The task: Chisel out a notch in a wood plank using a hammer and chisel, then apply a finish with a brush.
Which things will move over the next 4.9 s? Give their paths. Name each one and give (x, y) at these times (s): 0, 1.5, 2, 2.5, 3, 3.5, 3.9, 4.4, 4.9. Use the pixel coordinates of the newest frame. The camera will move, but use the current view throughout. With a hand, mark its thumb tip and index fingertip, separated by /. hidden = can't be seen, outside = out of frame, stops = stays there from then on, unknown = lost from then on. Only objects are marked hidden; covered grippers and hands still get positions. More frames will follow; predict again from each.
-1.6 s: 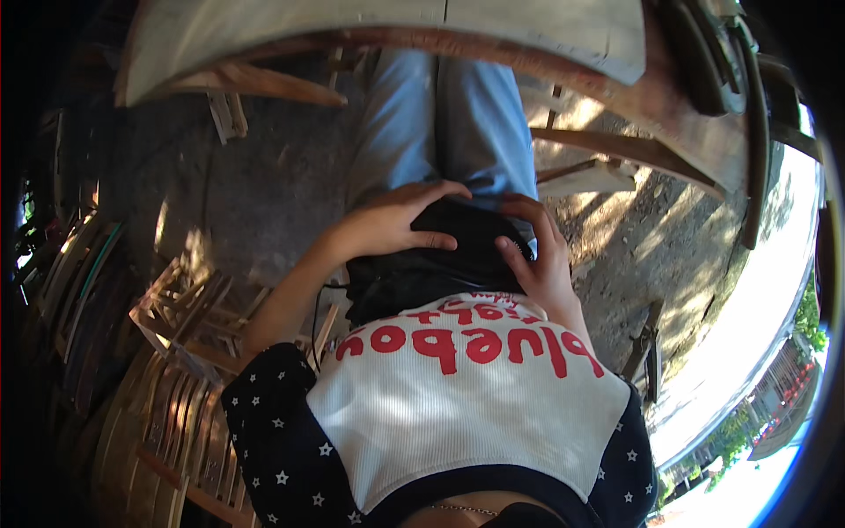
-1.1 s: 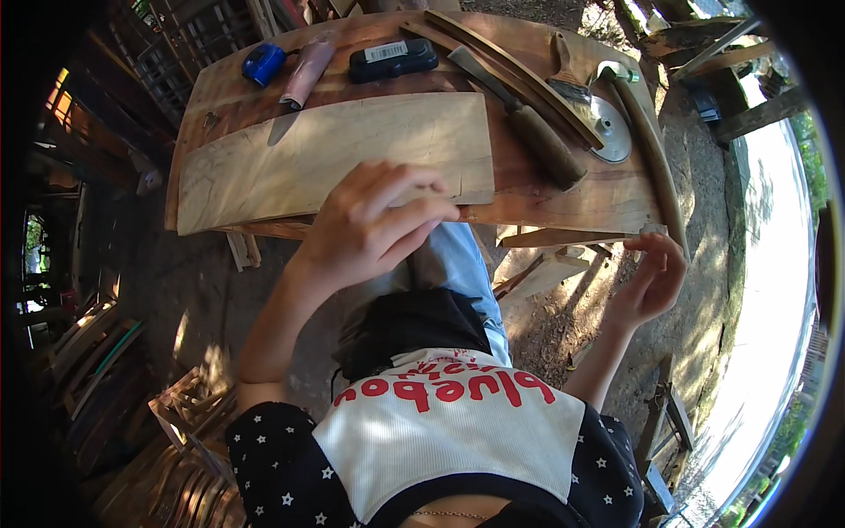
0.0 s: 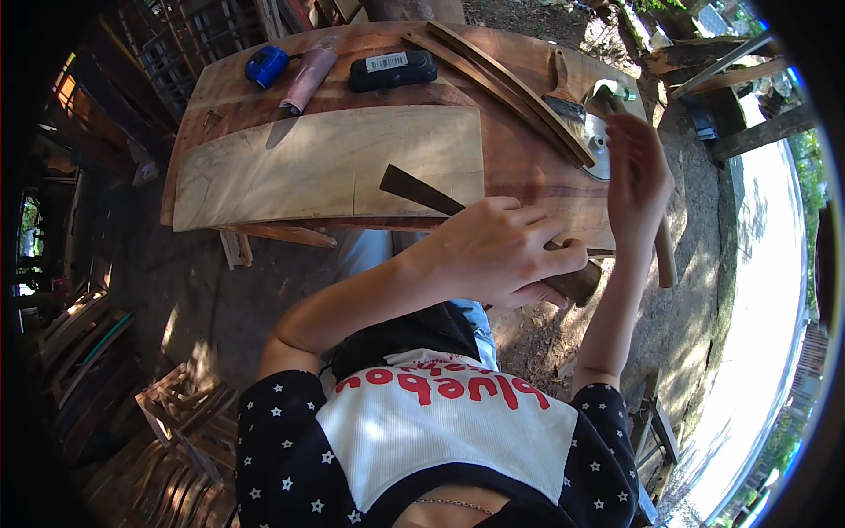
wood-handled chisel: (491, 231) (471, 205) (463, 202) (392, 192) (335, 181) (283, 177) (262, 183) (233, 190) (220, 190)
curved wooden stick: (518, 84) (689, 232) (693, 347) (656, 258) (454, 217) (530, 260) (337, 161) (403, 226) (315, 163)
left hand: (545, 297)/(568, 252) (541, 224)/(526, 199) (530, 212)/(513, 196) (458, 199)/(437, 178) (378, 176)/(357, 162) (330, 166)/(309, 150) (304, 172)/(284, 156) (267, 184)/(247, 159) (249, 181)/(228, 157)
right hand: (618, 135)/(614, 118) (657, 272)/(650, 254) (662, 323)/(656, 298) (659, 302)/(629, 293) (548, 259)/(537, 245) (578, 248)/(542, 206) (445, 232)/(440, 219) (400, 209)/(397, 230) (335, 239)/(348, 250)

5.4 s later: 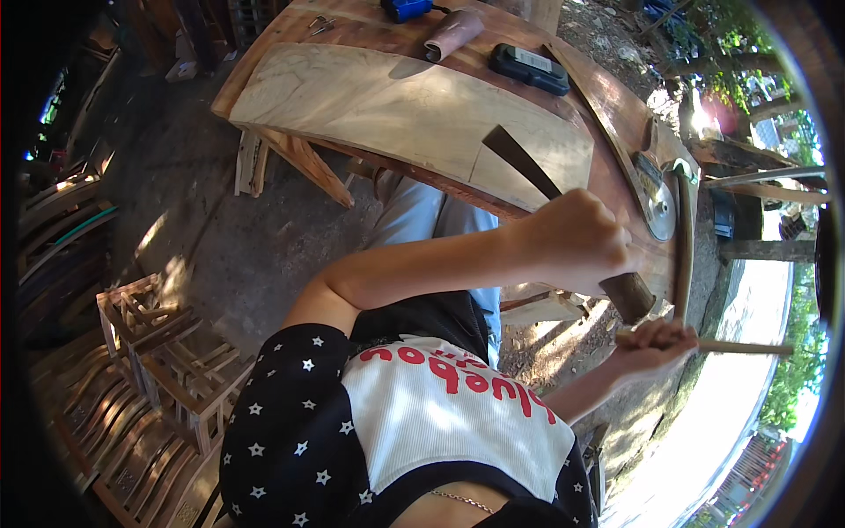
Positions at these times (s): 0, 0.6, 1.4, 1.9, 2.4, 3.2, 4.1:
wood-handled chisel: (570, 222) (540, 176) (470, 121) (409, 94) (383, 77) (325, 67) (572, 175)
curved wooden stick: (710, 346) (700, 370) (602, 266) (671, 255) (480, 128) (634, 153) (720, 416)
left hand: (593, 266)/(605, 253) (583, 219)/(587, 200) (524, 147)/(525, 116) (468, 114)/(465, 81) (435, 92)/(426, 57) (380, 71)/(367, 40) (616, 220)/(614, 201)
right hand: (700, 344)/(679, 328) (680, 374)/(661, 355) (657, 313)/(637, 290) (625, 257)/(594, 249) (541, 229)/(520, 220) (562, 159)/(530, 162) (714, 398)/(713, 373)

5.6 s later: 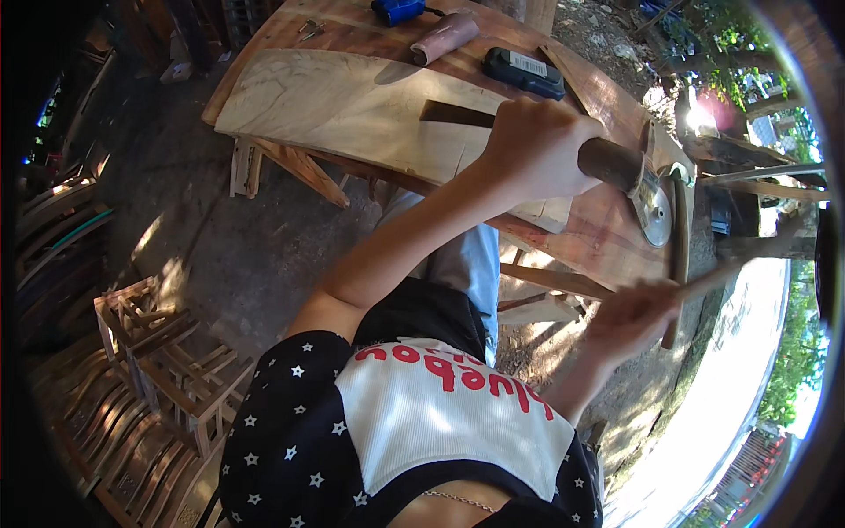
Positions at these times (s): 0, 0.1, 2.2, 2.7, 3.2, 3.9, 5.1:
wood-handled chisel: (533, 136) (531, 135) (439, 92) (420, 76) (367, 60) (333, 53) (510, 113)
curved wooden stick: (693, 286) (728, 326) (680, 238) (673, 206) (662, 167) (678, 133) (672, 195)
left hand: (590, 164)/(586, 147) (587, 167)/(584, 149) (508, 117)/(500, 90) (477, 100)/(468, 68) (435, 66)/(416, 51) (394, 55)/(378, 32) (557, 159)/(564, 135)
right hand: (697, 323)/(675, 301) (710, 331)/(692, 308) (641, 253)/(610, 246) (548, 223)/(540, 209) (627, 180)/(578, 178) (610, 105)/(557, 112) (658, 226)/(631, 212)

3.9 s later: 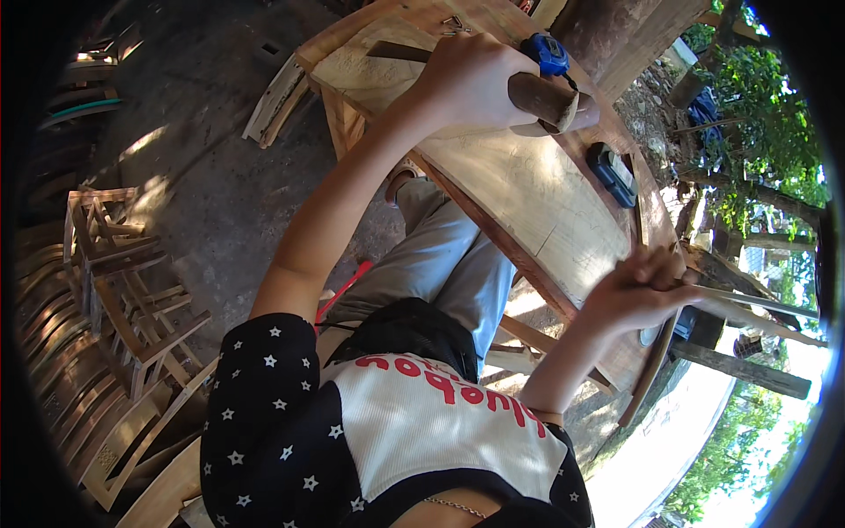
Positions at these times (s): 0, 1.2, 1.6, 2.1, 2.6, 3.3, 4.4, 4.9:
wood-handled chisel: (473, 74) (599, 220) (618, 284) (611, 244) (566, 177) (529, 116) (502, 74) (473, 55)
curved wooden stick: (713, 305) (680, 328) (670, 474) (649, 440) (650, 291) (667, 296) (648, 248) (690, 209)
left hand: (531, 114)/(526, 82) (615, 271)/(629, 256) (624, 330)/(632, 323) (631, 284)/(633, 270) (598, 227)/(609, 204) (571, 159)/(581, 131) (547, 110)/(550, 80) (525, 88)/(531, 59)
right hand: (679, 261)/(643, 248) (661, 346)/(646, 330) (665, 470)/(665, 450) (655, 426)/(643, 416) (641, 349)/(616, 341) (651, 317)/(630, 302) (614, 248)/(593, 243) (656, 223)/(624, 215)

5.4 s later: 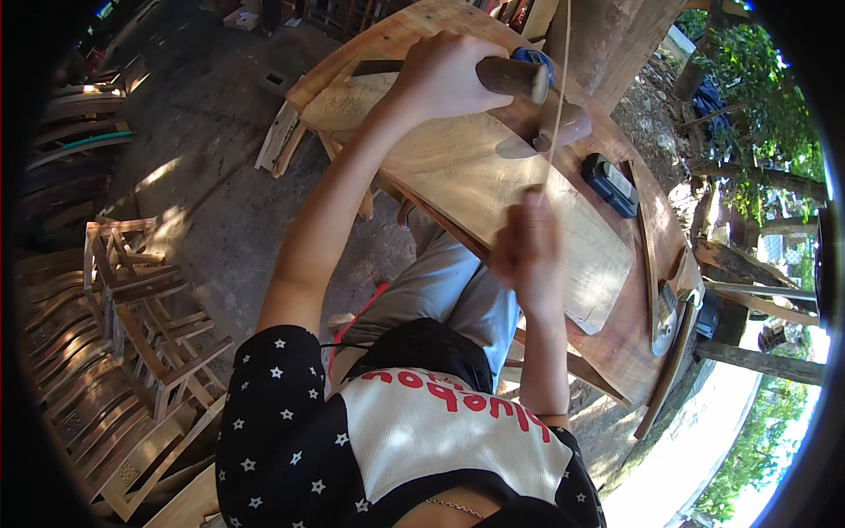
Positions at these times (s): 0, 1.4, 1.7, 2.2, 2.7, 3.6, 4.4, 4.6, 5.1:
wood-handled chisel: (450, 71) (537, 176) (536, 208) (620, 325) (613, 282) (576, 200) (486, 105) (473, 100) (460, 81)
curved wooden stick: (553, 139) (662, 276) (663, 298) (682, 412) (664, 364) (597, 321) (706, 329) (614, 206) (629, 247)
pale wide wood plank: (478, 180) (484, 194) (477, 216) stops
left hand: (495, 96)/(497, 66) (586, 233)/(575, 183) (588, 265)/(581, 212) (628, 371)/(638, 358) (632, 322)/(639, 309) (612, 236)/(615, 218) (537, 139)/(539, 104) (530, 125)/(527, 98) (511, 109)/(512, 81)
right hand: (621, 211)/(587, 212) (634, 297)/(623, 287) (635, 327)/(621, 316) (667, 421)/(663, 402) (615, 398)/(609, 382) (594, 345)/(579, 335) (677, 301)/(642, 308) (587, 247)/(559, 275) (628, 251)/(583, 260)

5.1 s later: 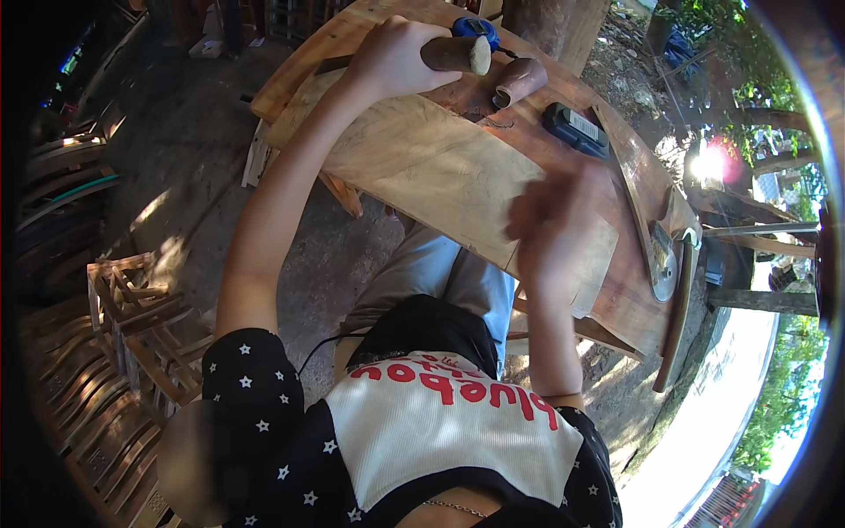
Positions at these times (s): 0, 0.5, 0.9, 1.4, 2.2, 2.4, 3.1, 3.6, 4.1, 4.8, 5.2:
wood-handled chisel: (403, 55) (387, 47) (599, 254) (588, 233) (531, 166) (527, 157) (480, 126) (447, 100) (398, 77) (388, 70) (597, 291)
curved wooden stick: (590, 165) (551, 119) (715, 322) (662, 299) (691, 344) (611, 244) (664, 268) (626, 222) (641, 173) (634, 172) (701, 380)
left hand: (454, 70)/(451, 45) (436, 64)/(427, 34) (613, 299)/(624, 281) (610, 274)/(616, 260) (578, 203)/(575, 179) (575, 194)/(569, 169) (526, 155)/(532, 130) (491, 127)/(491, 95) (447, 96)/(451, 64) (439, 88)/(442, 53) (609, 326)/(621, 316)
right hand: (590, 168)/(548, 189) (518, 159)/(500, 181) (702, 342)/(685, 317) (650, 388)/(640, 371) (661, 321)/(631, 312) (634, 281)/(602, 287) (657, 293)/(626, 291) (621, 231)/(588, 243) (637, 178)/(590, 213) (633, 206)/(574, 195) (691, 389)/(685, 367)

